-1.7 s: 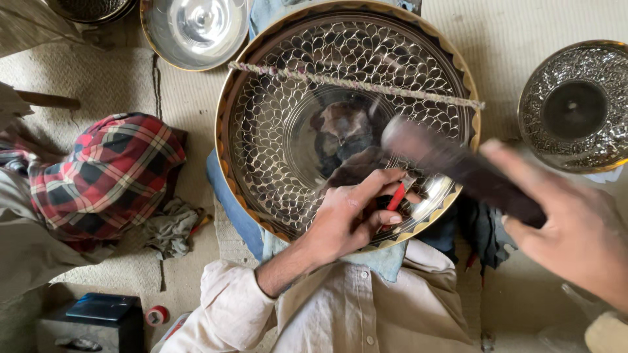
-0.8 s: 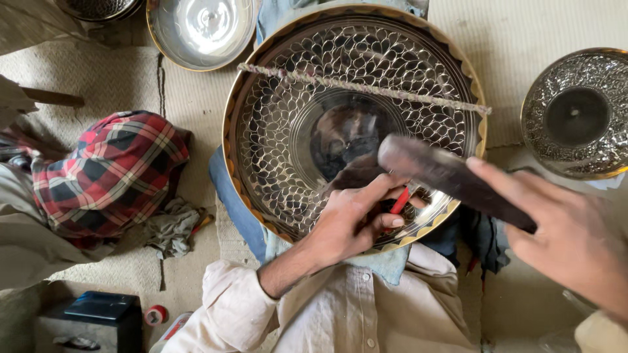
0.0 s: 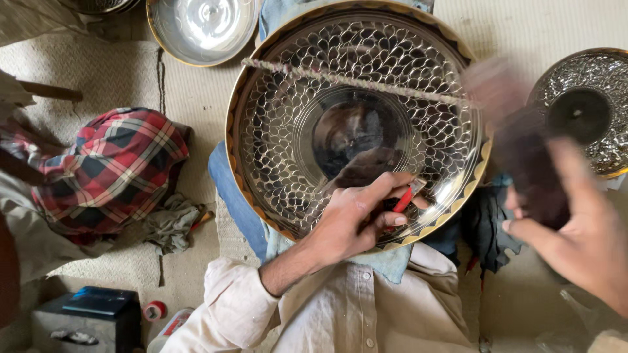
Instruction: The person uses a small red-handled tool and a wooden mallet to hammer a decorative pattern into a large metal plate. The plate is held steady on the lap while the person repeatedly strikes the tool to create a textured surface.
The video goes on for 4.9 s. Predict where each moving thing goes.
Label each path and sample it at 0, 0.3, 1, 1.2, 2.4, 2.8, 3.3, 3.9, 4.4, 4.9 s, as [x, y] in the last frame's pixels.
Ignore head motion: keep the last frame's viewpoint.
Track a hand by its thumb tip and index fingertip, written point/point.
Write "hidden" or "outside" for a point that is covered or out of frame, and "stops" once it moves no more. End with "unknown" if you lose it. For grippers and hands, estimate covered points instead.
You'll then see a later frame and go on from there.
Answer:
dark wooden mallet: [520, 145] [528, 142] [462, 188] [510, 175] [580, 137] [595, 178] [463, 147] [486, 112] [471, 128] [447, 157]
small red-handled chisel: [406, 198] [408, 199] [405, 204] [365, 168] [398, 185] stops
left hand: [398, 216]/[411, 177] [393, 216]/[412, 178] [389, 221]/[415, 184] [371, 186]/[371, 153] [397, 207]/[400, 165] [401, 205]/[400, 163] [397, 201]/[402, 161] [400, 202]/[400, 162] [399, 203]/[399, 165] [396, 205]/[402, 164]
right hand: [505, 223]/[520, 148] [506, 222]/[526, 144] [512, 221]/[518, 156] [490, 226]/[533, 171] [512, 217]/[556, 189] [530, 190]/[542, 193] [514, 193]/[494, 126] [511, 181]/[503, 108] [507, 191]/[497, 112] [507, 196]/[478, 130]

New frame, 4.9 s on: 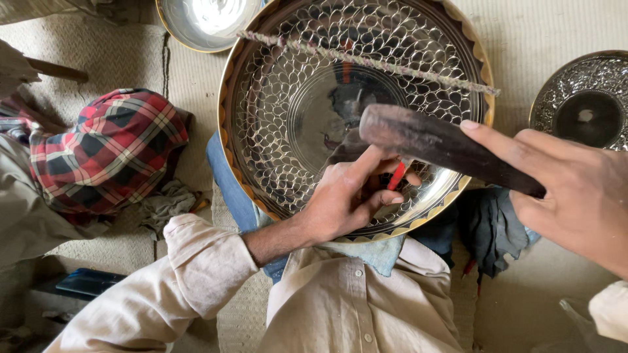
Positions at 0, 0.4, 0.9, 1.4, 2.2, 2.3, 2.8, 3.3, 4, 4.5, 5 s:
dark wooden mallet: [449, 147] [474, 126] [518, 100] [448, 156] [565, 110] [461, 159] [477, 152] [515, 136] [506, 174] [497, 176] [492, 161]
small red-handled chisel: [397, 176] [401, 175] [405, 175] [403, 180] [407, 179] [405, 182] [407, 182] [406, 184] [407, 189] [401, 182] [401, 184]
left hand: [394, 195]/[402, 151] [394, 192]/[407, 152] [402, 196]/[411, 153] [395, 196]/[417, 152] [402, 200]/[416, 156] [398, 202]/[417, 159] [402, 203]/[416, 159] [399, 201]/[416, 161] [400, 205]/[423, 169] [386, 194]/[408, 162] [389, 197]/[409, 164]
right hand: [511, 191]/[484, 118] [513, 184]/[514, 112] [497, 196]/[502, 112] [499, 201]/[511, 119] [493, 196]/[517, 134] [505, 204]/[515, 134] [506, 201]/[507, 128] [510, 211]/[518, 134] [517, 223]/[525, 157] [517, 219]/[544, 160] [504, 210]/[530, 187]

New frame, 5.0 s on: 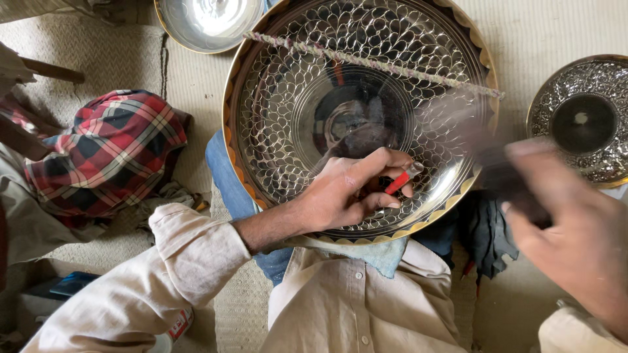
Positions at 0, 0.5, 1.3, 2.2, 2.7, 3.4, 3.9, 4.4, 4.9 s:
dark wooden mallet: [491, 159] [460, 158] [456, 163] [475, 168] [538, 143] [481, 173] [559, 146] [579, 150] [569, 136]
right hand: [503, 208]/[528, 185] [492, 205]/[493, 141] [496, 206]/[525, 138] [506, 215]/[514, 158] [504, 216]/[520, 162] [509, 215]/[516, 172] [510, 207]/[537, 172] [509, 205]/[534, 162] [498, 199]/[524, 169]

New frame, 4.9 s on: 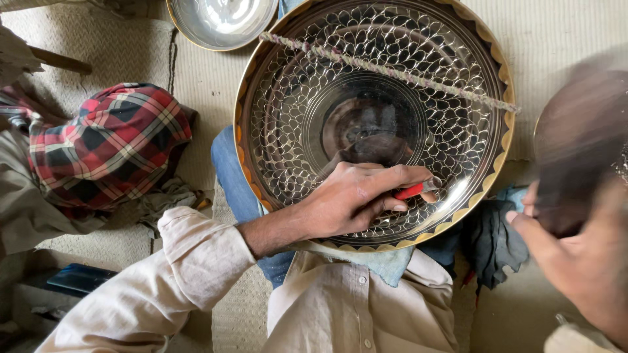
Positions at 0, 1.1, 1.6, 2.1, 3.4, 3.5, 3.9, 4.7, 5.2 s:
dark wooden mallet: [579, 152] [585, 294] [553, 180] [590, 181] [521, 194] [593, 210] [556, 223] [596, 200] [585, 246]
small red-handled chisel: [413, 190] [420, 201] [418, 200] [420, 200] [416, 197] [415, 199] [412, 176] [412, 182] [415, 184]
left hand: [398, 207]/[424, 172] [397, 212]/[438, 189] [405, 214]/[444, 184] [408, 215]/[443, 184] [406, 214]/[433, 179] [402, 211]/[433, 184] [403, 198]/[421, 156] [406, 203]/[423, 161] [408, 202]/[429, 162]
right hand: [505, 211]/[533, 183] [553, 265]/[574, 266] [499, 240]/[552, 185] [505, 234]/[556, 192] [509, 243]/[546, 202] [509, 236]/[549, 211] [458, 224]/[528, 205] [516, 233]/[582, 205] [557, 227]/[570, 224]

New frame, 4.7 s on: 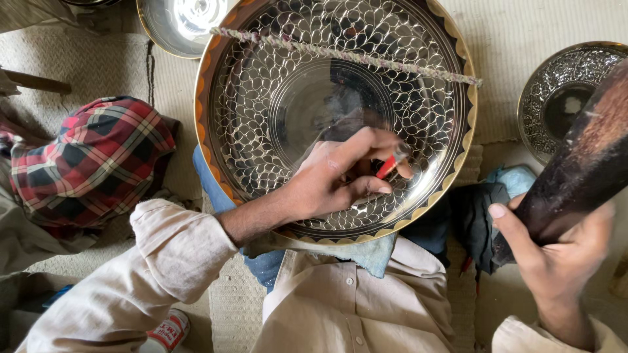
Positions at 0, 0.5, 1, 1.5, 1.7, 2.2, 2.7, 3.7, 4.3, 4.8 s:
dark wooden mallet: [577, 167] [571, 215] [461, 138] [512, 107] [505, 119] [499, 129] [456, 150] [464, 158] [487, 160] [504, 133]
small red-handled chisel: [390, 165] [392, 167] [393, 167] [394, 167] [396, 170] [395, 170] [396, 172] [395, 175] [399, 175] [384, 156]
left hand: [386, 187]/[397, 143] [388, 186]/[403, 143] [389, 187]/[404, 145] [387, 186]/[405, 146] [387, 186]/[407, 146] [390, 190]/[408, 146] [390, 190]/[410, 153] [389, 193]/[415, 159] [383, 193]/[411, 150] [380, 174]/[386, 135]
right hand: [502, 209]/[564, 174] [542, 199]/[554, 194] [496, 189]/[518, 112] [488, 189]/[530, 104] [486, 195]/[529, 104] [502, 199]/[504, 136] [498, 190]/[526, 124] [514, 190]/[527, 126] [517, 199]/[532, 141] [513, 185]/[555, 123]

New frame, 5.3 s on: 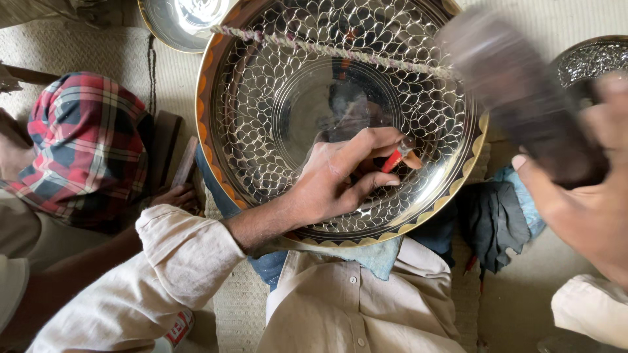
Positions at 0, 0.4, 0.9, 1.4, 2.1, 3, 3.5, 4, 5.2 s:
dark wooden mallet: [523, 98] [550, 84] [539, 78] [446, 132] [492, 106] [588, 80] [455, 125] [462, 133] [459, 130]
left hand: [392, 180]/[397, 132] [396, 180]/[403, 133] [392, 178]/[399, 131] [393, 179]/[401, 142] [383, 176]/[399, 132] [386, 177]/[397, 136] [387, 172]/[397, 126] [379, 177]/[399, 134] [379, 175]/[399, 129]
right hand: [521, 163]/[541, 140] [499, 154]/[533, 85] [505, 170]/[507, 108] [511, 168]/[528, 104] [507, 169]/[515, 113] [524, 165]/[541, 142] [507, 174]/[499, 92] [507, 170]/[521, 96] [519, 167]/[512, 92]

